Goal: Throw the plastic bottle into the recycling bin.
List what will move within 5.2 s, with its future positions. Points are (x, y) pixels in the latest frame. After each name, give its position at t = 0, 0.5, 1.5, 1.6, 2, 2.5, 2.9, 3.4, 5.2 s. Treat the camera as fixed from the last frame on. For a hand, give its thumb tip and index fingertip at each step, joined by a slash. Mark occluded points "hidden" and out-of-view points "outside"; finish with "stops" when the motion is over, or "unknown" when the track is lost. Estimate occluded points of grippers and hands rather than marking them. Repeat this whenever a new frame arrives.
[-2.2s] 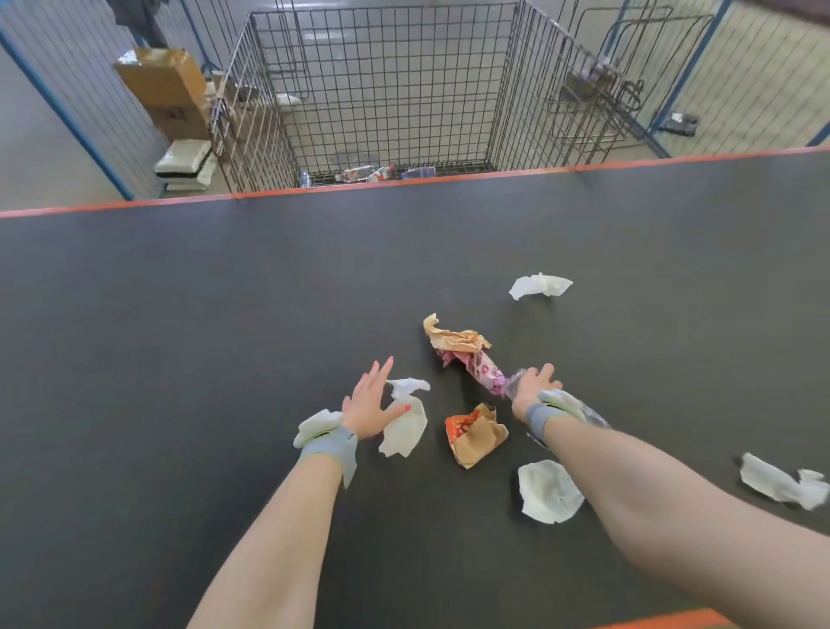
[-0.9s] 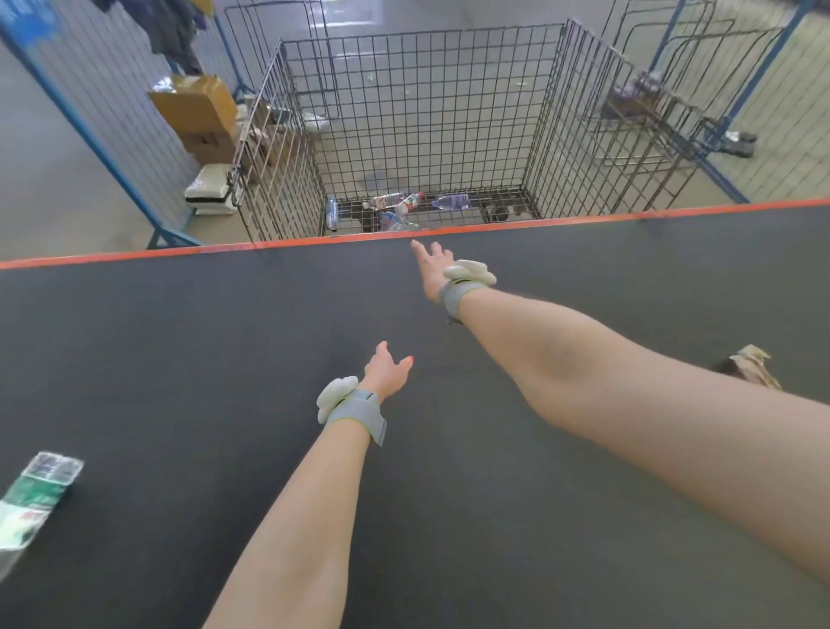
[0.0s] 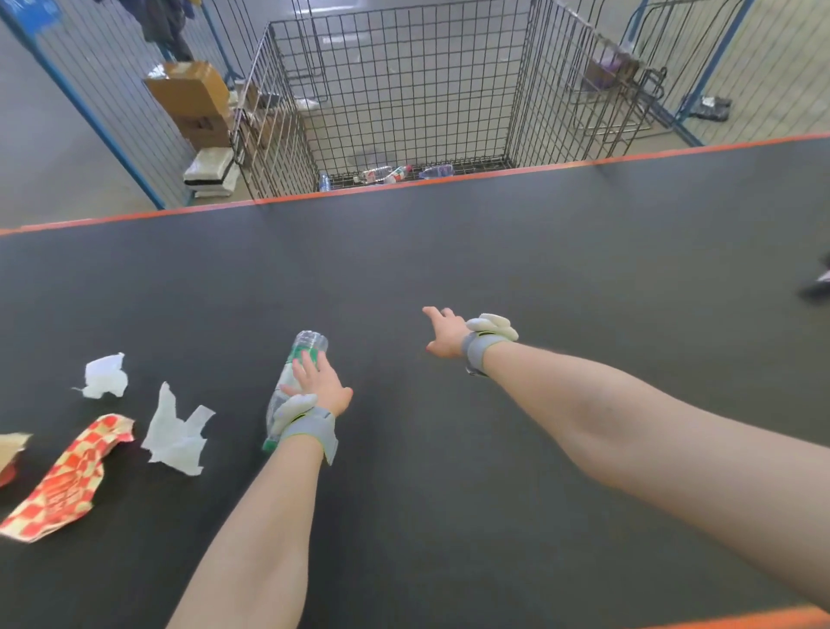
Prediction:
green-label water bottle: (293, 386) (389, 358) (338, 330) (341, 327) (361, 285) (349, 142) (375, 154) hidden hidden
left hand: (347, 390)/(316, 353) (398, 374)/(372, 344) (351, 340)/(323, 313) (355, 335)/(328, 309) (371, 284)/(349, 282) (367, 140)/(331, 154) (362, 218)/(336, 225) (382, 305)/(356, 310) (362, 232)/(358, 247)
right hand: (432, 344)/(428, 308) (458, 362)/(461, 330) (387, 455)/(370, 404) (401, 427)/(392, 392) (425, 331)/(418, 304) (402, 202)/(413, 180) (398, 232)/(408, 208) (431, 333)/(442, 303) (404, 160)/(418, 178)

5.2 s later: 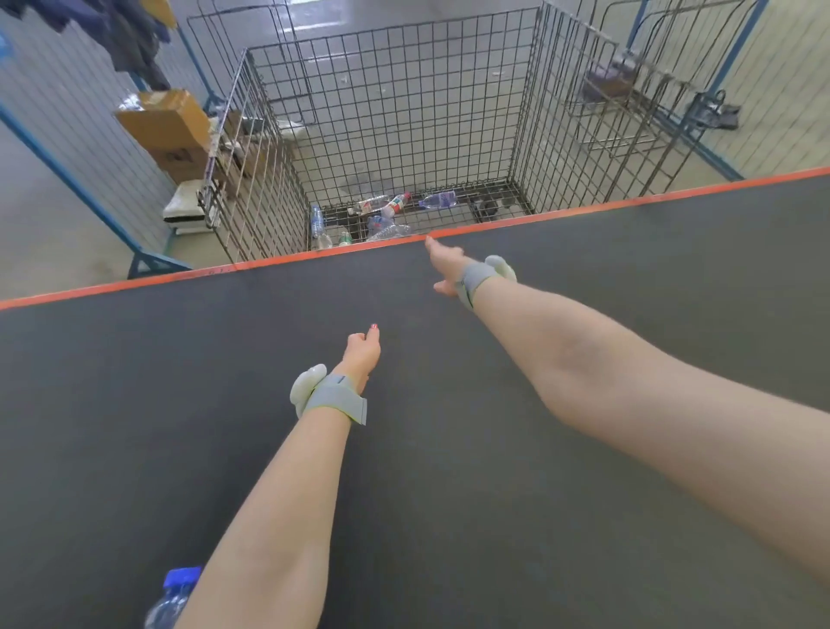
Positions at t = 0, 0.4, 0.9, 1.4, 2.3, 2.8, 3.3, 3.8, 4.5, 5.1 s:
blue sports drink bottle: (171, 607) (171, 607) (497, 603) (526, 534) hidden hidden hidden hidden hidden hidden
left hand: (372, 326)/(366, 339) (397, 430)/(375, 427) (432, 498)/(409, 489) (450, 479)/(429, 472) (348, 327)/(350, 341) (382, 384)/(371, 391) (434, 443)/(412, 439) (433, 580)/(400, 543) outside/(588, 602) outside/(782, 628)
right hand: (424, 238)/(440, 253) (453, 391)/(484, 387) (479, 546)/(524, 507) (518, 512)/(570, 478) (392, 252)/(432, 252) (440, 357)/(473, 315) (506, 434)/(535, 372) (519, 585)/(544, 500) (630, 628)/(630, 548) (781, 563)/(802, 505)

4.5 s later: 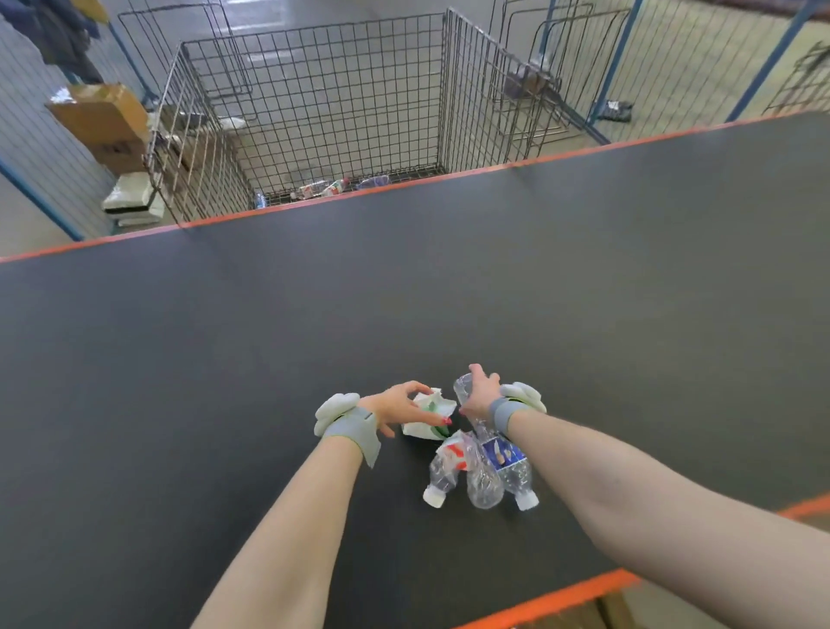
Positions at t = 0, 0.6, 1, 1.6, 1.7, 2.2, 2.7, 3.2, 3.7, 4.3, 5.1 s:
white-capped bottle with dark blue label: (501, 447) (591, 401) (505, 320) (338, 149) (329, 159) hidden hidden hidden hidden hidden hidden
crushed bottle with red label: (460, 467) (550, 422) (458, 338) (267, 133) (269, 149) hidden hidden hidden hidden hidden hidden
blue-capped bottle with blue label: hidden hidden hidden hidden hidden (357, 469) (357, 469) (592, 441) (499, 385) (460, 346) (431, 315)
crumpled green-label bottle: hidden hidden hidden hidden hidden hidden hidden hidden (100, 476) (100, 476) (368, 360)
left hand: (449, 417)/(432, 393) (546, 415)/(554, 399) (454, 328)/(443, 320) (316, 152)/(284, 160) (327, 180)/(301, 189) (334, 261)/(313, 271) (409, 336)/(393, 345) (482, 355)/(466, 362) (422, 438)/(384, 386) (405, 428)/(386, 367) (389, 342)/(342, 351)
right hand: (464, 413)/(471, 373) (558, 365)/(576, 333) (483, 289)/(505, 263) (356, 116)/(366, 149) (346, 126)/(362, 163) (366, 219)/(387, 237) (477, 348)/(498, 354) (560, 398)/(582, 381) (484, 348)/(514, 338) (453, 312)/(484, 307) (428, 280)/(457, 277)

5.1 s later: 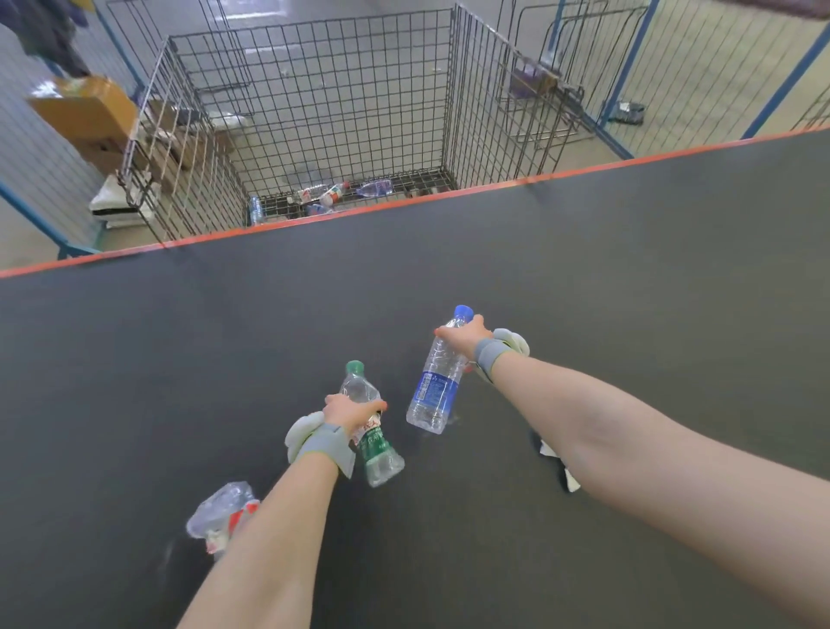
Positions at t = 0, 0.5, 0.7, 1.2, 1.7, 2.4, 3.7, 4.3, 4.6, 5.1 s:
blue-capped bottle with blue label: (442, 372) (314, 143) (301, 189) hidden hidden hidden hidden hidden hidden hidden
crumpled green-label bottle: (368, 425) (266, 131) (267, 182) hidden hidden hidden hidden hidden hidden hidden
crushed bottle with red label: (226, 516) (226, 516) (226, 516) (226, 516) (720, 443) (571, 393) (332, 160) hidden hidden hidden
clear bottle with pale blue-green label: hidden hidden hidden (46, 553) (46, 553) (434, 514) (304, 177) hidden hidden hidden
white-capped bottle with blue label: hidden hidden hidden hidden hidden hidden (240, 441) (240, 441) (466, 453) (469, 428)
left hand: (393, 404)/(339, 406) (299, 154)/(299, 172) (330, 239)/(309, 249) (422, 372)/(388, 373) (520, 421)/(505, 421) (449, 451)/(418, 394) (334, 185)/(328, 194) (374, 366)/(346, 368) (395, 396)/(367, 398) (402, 454)/(367, 417)
right hand: (439, 330)/(471, 323) (345, 119)/(347, 146) (354, 187)/(362, 202) (505, 362)/(532, 364) (671, 444)/(668, 428) (580, 400)/(576, 393) (341, 186)/(339, 154) (431, 350)/(441, 329) (451, 422)/(487, 391) (458, 421)/(494, 375)

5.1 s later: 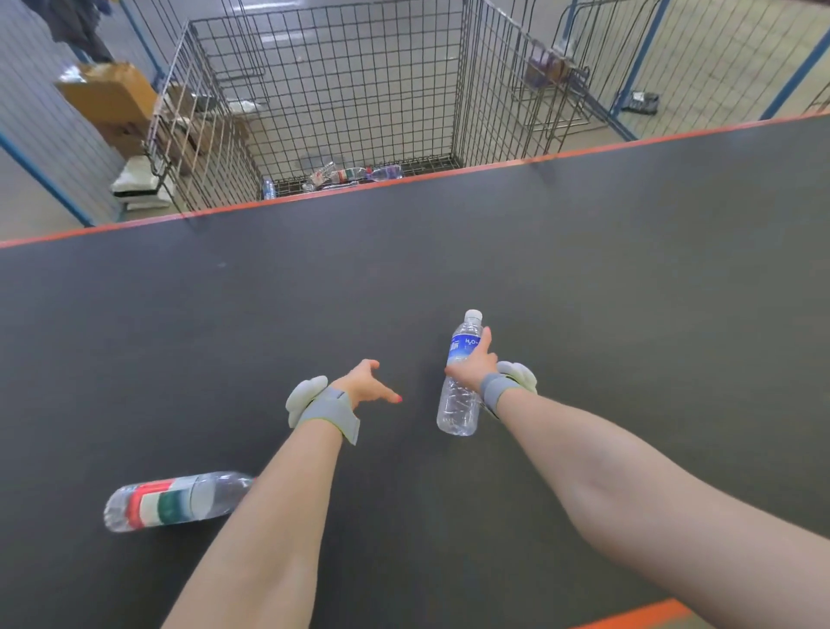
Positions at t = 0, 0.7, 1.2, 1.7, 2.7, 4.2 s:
white-capped bottle with blue label: (463, 375) (458, 375) (422, 297) (343, 166) hidden hidden
red-capped water bottle: (182, 501) (382, 465) (344, 310) (303, 164) hidden hidden
capless bottle with red and white label: hidden hidden (48, 450) (206, 441) (448, 426) hidden
left hand: (401, 396)/(370, 367) (356, 490)/(348, 456) (352, 296)/(354, 313) (309, 199)/(299, 213) (365, 395)/(352, 404) (319, 305)/(316, 321)
right hand: (454, 370)/(489, 330) (447, 368)/(483, 329) (413, 286)/(452, 272) (334, 176)/(370, 174) (429, 431)/(467, 385) (363, 250)/(397, 255)

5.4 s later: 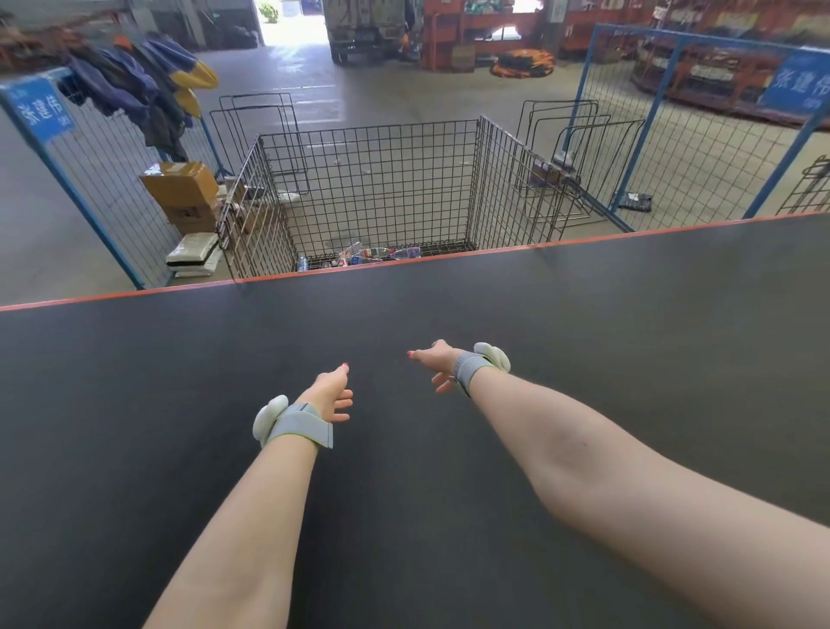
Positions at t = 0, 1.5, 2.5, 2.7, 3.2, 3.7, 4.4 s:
yellow-capped cola bottle: hidden hidden outside outside outside (221, 477) (238, 421)
left hand: (347, 365)/(342, 377) (356, 439)/(303, 435) (301, 399)/(299, 403) (298, 399)/(294, 406) (277, 463)/(258, 461) (282, 526)/(246, 472) (292, 447)/(264, 403)
right hand: (406, 353)/(437, 349) (394, 441)/(428, 385) (394, 367)/(388, 365) (387, 365)/(380, 364) (369, 422)/(378, 409) (381, 430)/(386, 418) (379, 424)/(385, 413)

